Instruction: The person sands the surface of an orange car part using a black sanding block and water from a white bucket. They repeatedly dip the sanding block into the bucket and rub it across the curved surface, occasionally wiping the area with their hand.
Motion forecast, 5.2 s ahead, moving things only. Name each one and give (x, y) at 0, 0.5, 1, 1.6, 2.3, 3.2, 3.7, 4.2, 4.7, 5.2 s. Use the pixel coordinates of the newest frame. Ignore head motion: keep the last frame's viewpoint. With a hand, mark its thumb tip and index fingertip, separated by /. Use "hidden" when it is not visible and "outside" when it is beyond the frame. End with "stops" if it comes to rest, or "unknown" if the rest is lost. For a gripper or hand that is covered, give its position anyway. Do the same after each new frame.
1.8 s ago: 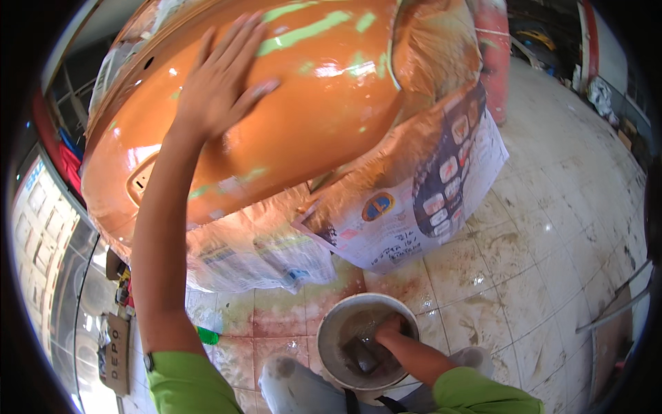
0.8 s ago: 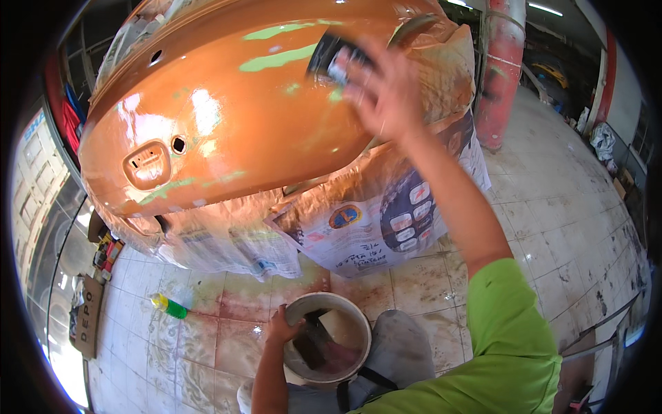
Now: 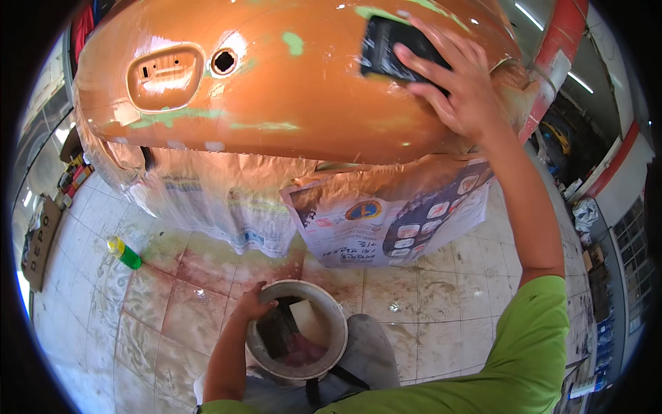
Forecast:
black sanding block: (401, 51) (438, 32) (419, 52) (416, 47) (417, 43) (388, 20) (406, 47) (398, 28) (408, 47) (418, 48)
left hand: (279, 300)/(268, 284) (284, 298)/(274, 284) (280, 302)/(269, 282) (276, 304)/(267, 281) (277, 301)/(269, 280) (279, 301)/(271, 280) (278, 304)/(269, 282) (278, 304)/(267, 280) (280, 312)/(267, 277) (292, 313)/(285, 284)
right hand: (413, 71)/(392, 38) (419, 44)/(395, 7) (421, 61)/(400, 25) (431, 57)/(410, 20) (427, 56)/(406, 20) (411, 51)/(387, 17) (418, 60)/(396, 30) (412, 56)/(393, 19) (420, 56)/(396, 20) (398, 31)/outside

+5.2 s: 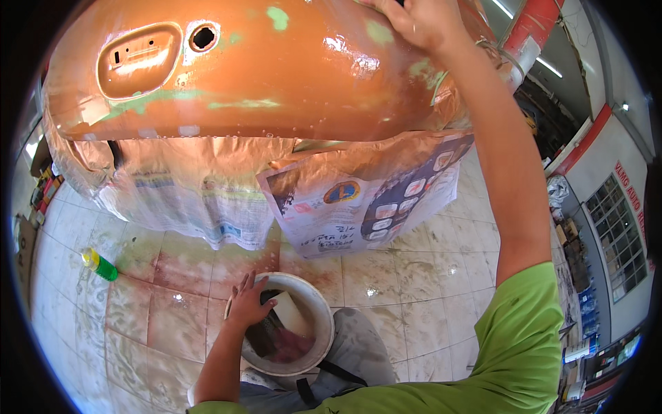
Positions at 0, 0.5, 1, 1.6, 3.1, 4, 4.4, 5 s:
black sanding block: (393, 27) (401, 29) (400, 2) (391, 23) (406, 7) (381, 13) outside (355, 25)
left hand: (273, 307)/(261, 278) (253, 305)/(241, 275) (264, 315)/(241, 275) (264, 319)/(244, 277) (265, 316)/(247, 273) (271, 317)/(256, 270) (271, 307)/(257, 270) (271, 302)/(258, 268)
right hand: (374, 10)/outside (406, 46)/(390, 12) (412, 21)/outside (398, 39)/(379, 8) (420, 29)/outside (392, 32)/(377, 4) (366, 11)/outside (363, 37)/(340, 8)

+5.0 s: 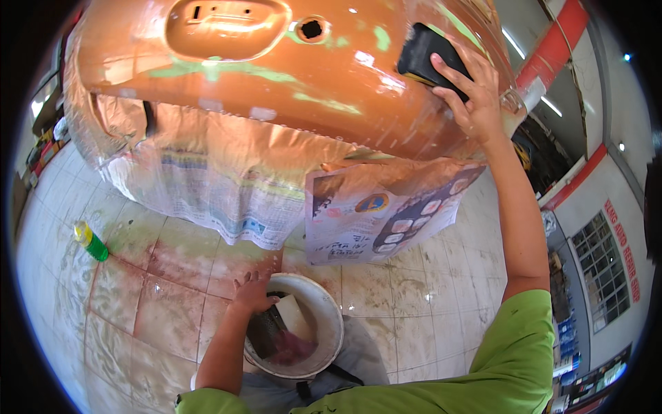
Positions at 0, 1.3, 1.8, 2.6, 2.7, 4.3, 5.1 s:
black sanding block: (432, 60) hidden (397, 20) (271, 75) (277, 77) (292, 350) (283, 121)
left hand: (280, 303)/(268, 268) (288, 297)/(282, 269) (282, 289)/(277, 268) (281, 288)/(273, 272) (278, 289)/(270, 275) (273, 330)/(255, 336) (311, 106)/(267, 129)
right hand: (434, 72)/(426, 43) (398, 27)/outside (376, 38)/(361, 8) (304, 95)/(270, 85) (319, 99)/(285, 88) (281, 332)/(286, 339) outside

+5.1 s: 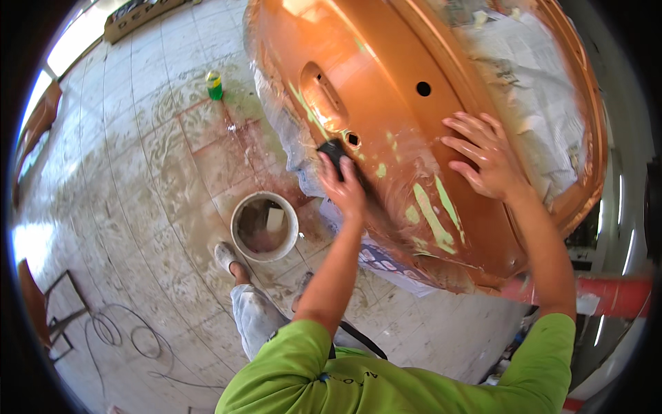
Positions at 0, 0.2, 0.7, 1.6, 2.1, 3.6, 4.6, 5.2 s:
black sanding block: (334, 158) (384, 203) (369, 174) (328, 115) (352, 151) (332, 124) (300, 107) (308, 111)
left hand: (352, 163)/(326, 155) (394, 210)/(373, 189) (380, 180)/(361, 159) (355, 134)/(331, 114) (369, 162)/(348, 140) (336, 135)/(323, 124) (317, 119)/(303, 107) (331, 120)/(308, 109)
right hand: (454, 163)/(447, 143) (469, 175)/(455, 147) (474, 173)/(463, 141) (476, 174)/(465, 139) (478, 175)/(467, 139) (482, 177)/(471, 141) (479, 167)/(470, 129) (472, 168)/(464, 130)

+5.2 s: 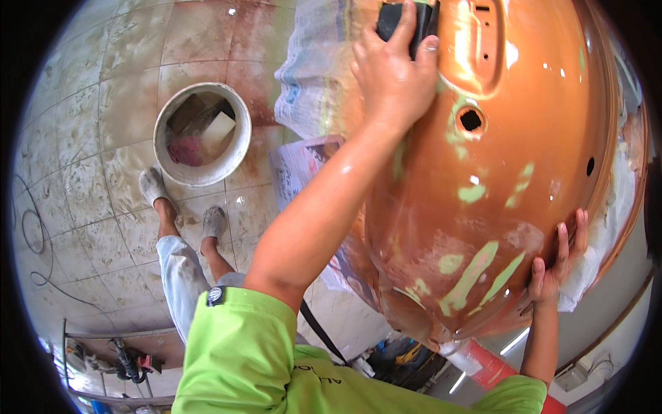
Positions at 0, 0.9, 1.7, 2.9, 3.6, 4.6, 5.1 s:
black sanding block: (408, 25) (402, 81) (405, 196) (407, 138) outside (284, 50) (230, 157)
left hand: (429, 61)/(409, 22) (414, 115)/(405, 74) (410, 203)/(419, 183) (408, 167)/(422, 138) outside (284, 79)/(276, 27) (144, 294)/(143, 275)
right hand: (539, 258)/(562, 220) (545, 258)/(568, 222) (544, 262)/(566, 226) (533, 266)/(556, 230) (524, 280)/(545, 247) (281, 61)/(313, 66) (245, 152)/(227, 143)

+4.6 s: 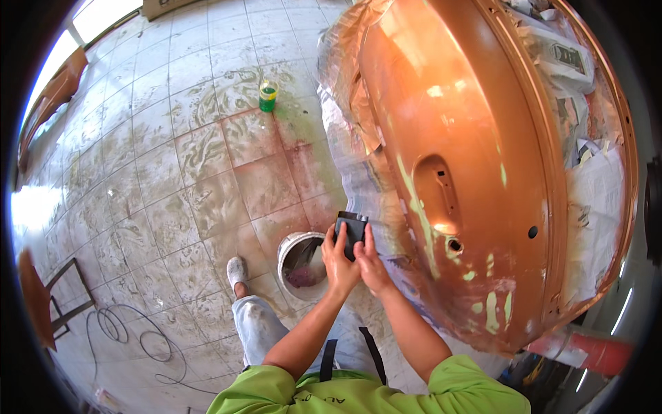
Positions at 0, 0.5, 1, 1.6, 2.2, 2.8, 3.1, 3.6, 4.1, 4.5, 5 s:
black sanding block: (351, 232) (340, 282) (298, 296) (303, 262) (310, 224) (294, 206) (293, 207) (291, 206) (294, 207) (313, 196) (308, 199)
white bucket: (305, 265) (305, 265) (305, 265) (311, 269) (305, 231) (294, 198) stops
green soap bottle with yellow label: (268, 96) (268, 96) (268, 96) (268, 96) (268, 96) (268, 96) (269, 94) (267, 96) (252, 124) (271, 179) (272, 180)
left hand: (359, 247)/(340, 221) (305, 373)/(300, 363) (237, 373)/(226, 371) (312, 248)/(326, 238) (299, 205)/(318, 198) (277, 123)/(270, 117) (278, 92)/(262, 75) (272, 94)/(259, 82) (251, 119)/(249, 94) (270, 169)/(296, 164) (279, 180)/(295, 175)
right hand: (356, 248)/(368, 227) (349, 277)/(334, 274) (307, 290)/(298, 288) (294, 242)/(302, 240) (298, 232)/(310, 221) (283, 209)/(297, 202) (281, 210)/(296, 203) (280, 212)/(298, 204) (296, 210)/(304, 199) (322, 201)/(323, 185) (311, 197)/(319, 186)

